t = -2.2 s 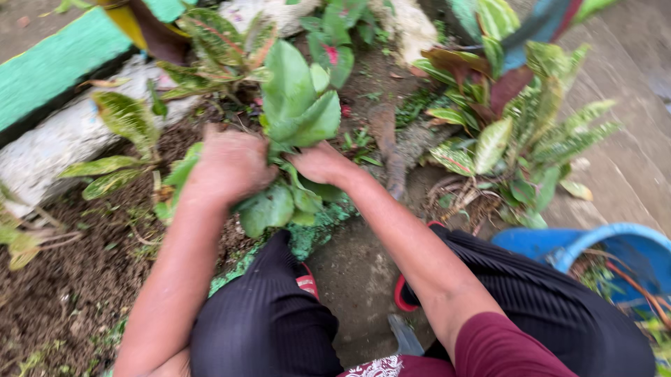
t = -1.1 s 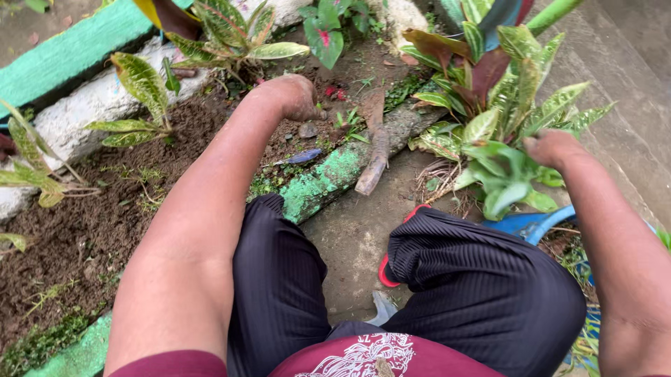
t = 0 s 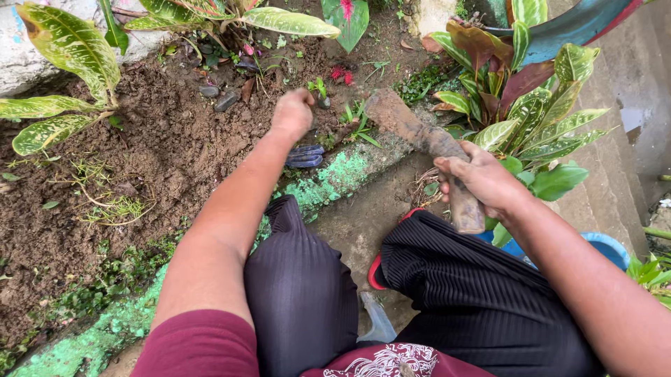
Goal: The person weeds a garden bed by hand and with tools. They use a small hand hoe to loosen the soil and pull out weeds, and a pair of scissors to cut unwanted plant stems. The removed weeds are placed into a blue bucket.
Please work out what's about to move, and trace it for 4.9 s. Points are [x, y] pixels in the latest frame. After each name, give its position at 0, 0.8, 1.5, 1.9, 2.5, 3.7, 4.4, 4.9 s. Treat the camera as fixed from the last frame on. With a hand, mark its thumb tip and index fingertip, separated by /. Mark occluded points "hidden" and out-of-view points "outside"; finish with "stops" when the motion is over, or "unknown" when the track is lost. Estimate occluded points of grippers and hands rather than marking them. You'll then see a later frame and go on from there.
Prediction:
muddy hand hoe: [432, 145] [457, 125] [459, 131] [446, 132] [420, 134] [383, 142] [352, 144] [338, 138]
bunch of small green weeds: [359, 124] [359, 124] [369, 119] [358, 124] [318, 104] [317, 84] [260, 74] [220, 85]
left hand: [308, 110]/[317, 108] [352, 144]/[360, 129] [356, 135]/[359, 127] [350, 139]/[357, 133] [308, 118]/[309, 108] [295, 93]/[300, 88] [269, 97]/[250, 70] [236, 91]/[228, 82]
right hand: [440, 161]/[452, 142] [453, 139]/[450, 123] [449, 146]/[454, 129] [438, 148]/[443, 127] [418, 150]/[425, 125] [390, 159]/[394, 133] [371, 157]/[375, 137] [362, 153]/[365, 132]

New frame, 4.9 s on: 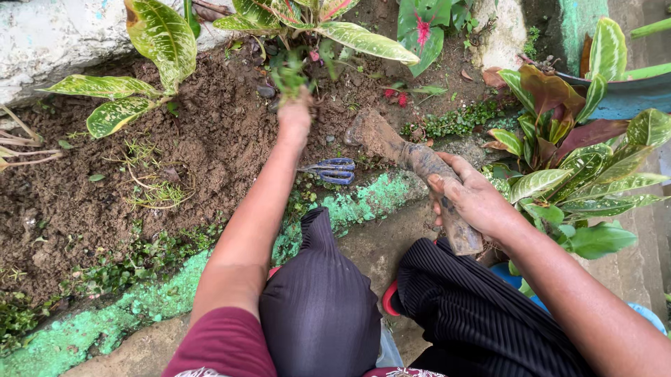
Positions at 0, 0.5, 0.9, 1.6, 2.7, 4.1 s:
muddy hand hoe: [419, 164] [401, 153] [392, 155] [339, 145] [434, 187] [394, 111]
bunch of small green weeds: [290, 78] [282, 42] [273, 69] [286, 65] [287, 89] [292, 75]
left hand: [300, 84]/[293, 73] [303, 71]/[268, 46] [263, 87]/[267, 85] [256, 61]/[267, 36] [288, 103]/[293, 94] [295, 87]/[285, 71]
right hand: [430, 179]/[432, 156] [410, 168]/[415, 141] [400, 172]/[404, 144] [341, 156]/[355, 137] [456, 199]/[445, 181] [392, 126]/[414, 82]

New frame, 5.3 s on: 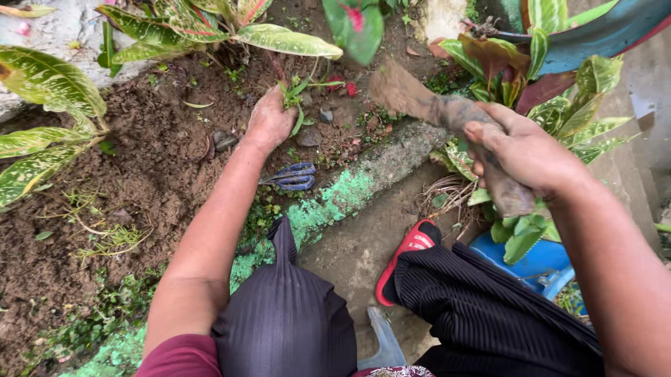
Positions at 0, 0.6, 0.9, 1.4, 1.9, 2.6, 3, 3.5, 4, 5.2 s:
muddy hand hoe: [456, 118] [469, 139] [480, 145] [452, 113] [434, 105] [428, 110] stops
blue-handled scissors: [288, 178] [288, 178] [288, 178] [288, 178] [288, 178] [288, 178] [292, 186] [425, 138] [417, 129] [428, 150]
bunch of small green weeds: [296, 96] [362, 106] [358, 105] [365, 106] [346, 99] [291, 109] [286, 107] [368, 95] [391, 102] [386, 132]
left hand: [291, 108]/[286, 83] [340, 104]/[367, 86] [346, 112]/[353, 104] [367, 115]/[367, 101] [343, 108]/[342, 99] [296, 119]/[291, 110] [292, 115]/[291, 103] [363, 106]/[363, 86] [381, 118]/[387, 101] [361, 142]/[372, 122]
right hand: [468, 127]/[461, 110] [479, 151]/[468, 141] [487, 162]/[482, 145] [455, 130]/[457, 119] [381, 150]/[392, 126] [319, 165]/[321, 158] [309, 195]/[310, 182] [443, 167]/[460, 125] [427, 148]/[449, 119] [434, 165]/[453, 147]

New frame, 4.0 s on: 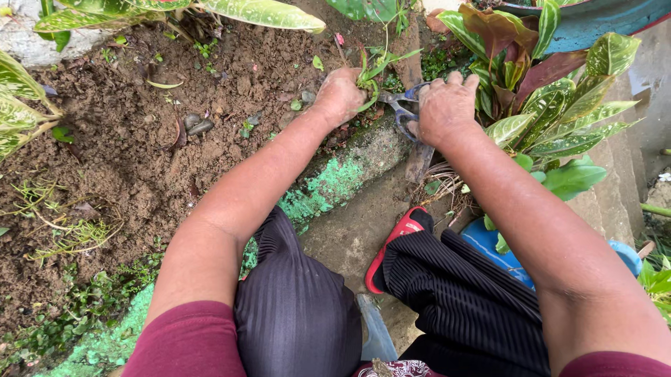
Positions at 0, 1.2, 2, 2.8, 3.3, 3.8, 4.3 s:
blue-handled scissors: [401, 105] [410, 128] [414, 126] [397, 106] [396, 108] [388, 103] [385, 105]
bunch of small green weeds: [371, 76] [366, 110] [361, 89] [359, 108] [348, 93] stops
left hand: [360, 95]/[367, 75] [340, 122]/[351, 99] [340, 105]/[346, 95] [338, 118]/[340, 100] [337, 109]/[336, 97] [335, 110]/[331, 96] [333, 113]/[334, 99]
right hand: [410, 127]/[434, 95] [417, 147]/[437, 126] [430, 155]/[455, 123] [424, 107]/[422, 79] [417, 126]/[432, 99] [413, 122]/[421, 81] [414, 112]/[418, 90]

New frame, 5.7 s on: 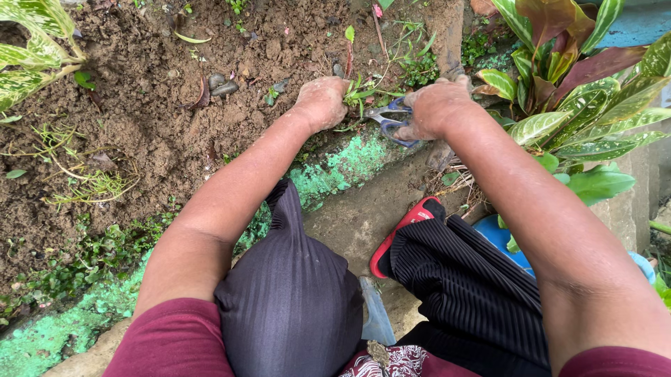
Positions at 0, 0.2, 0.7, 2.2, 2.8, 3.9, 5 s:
blue-handled scissors: [390, 118] [391, 118] [384, 119] [395, 109] [537, 157] outside [337, 135]
bunch of small green weeds: [360, 94] [359, 92] [359, 85] [366, 93] [467, 86] hidden hidden
left hand: [340, 106]/[347, 98] [339, 104]/[347, 94] [339, 102]/[340, 94] [347, 111]/[341, 102] [442, 118]/[428, 89] [592, 290]/[594, 281] outside
right hand: [399, 140]/[412, 108] [401, 136]/[416, 118] [397, 142]/[408, 105] [405, 128]/[422, 105] [534, 189]/[559, 173] outside [344, 162]/[364, 147]

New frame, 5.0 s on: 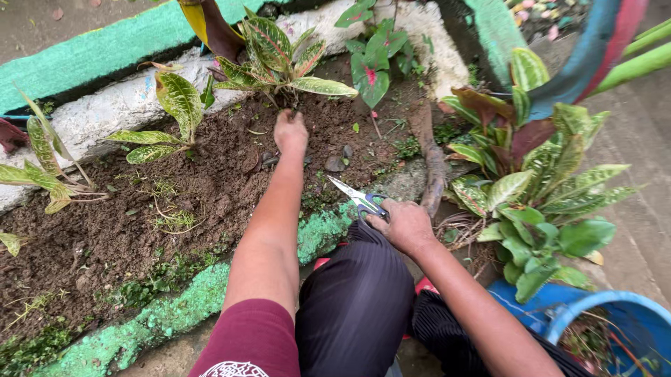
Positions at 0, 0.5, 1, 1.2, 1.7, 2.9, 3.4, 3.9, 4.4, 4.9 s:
blue-handled scissors: [362, 201] [350, 177] [342, 163] [343, 165] [328, 132] [321, 154] [336, 168] [348, 162] [309, 158] [305, 123]
small speckled long-leaved plant: [285, 87] [283, 92] [279, 93] [276, 116] [270, 118] [327, 112] [291, 101] [297, 120] [273, 79] [291, 75]
left hand: [302, 116]/[294, 113] [284, 106]/[272, 112] [289, 107]/[283, 107] [288, 114]/[282, 115] [280, 125]/[270, 124] [322, 129]/[320, 129] [296, 121]/[279, 110] [291, 136]/[286, 133] [271, 94]/[269, 89] [284, 93]/[284, 82]
right hand: [367, 219]/[382, 211] [354, 193]/[367, 184] [347, 181]/[359, 172] [347, 182]/[360, 173] [331, 157]/[342, 135] [323, 164]/[334, 157] [338, 184]/[351, 175] [348, 182]/[364, 177] [314, 173]/[328, 164] [306, 137]/[318, 143]

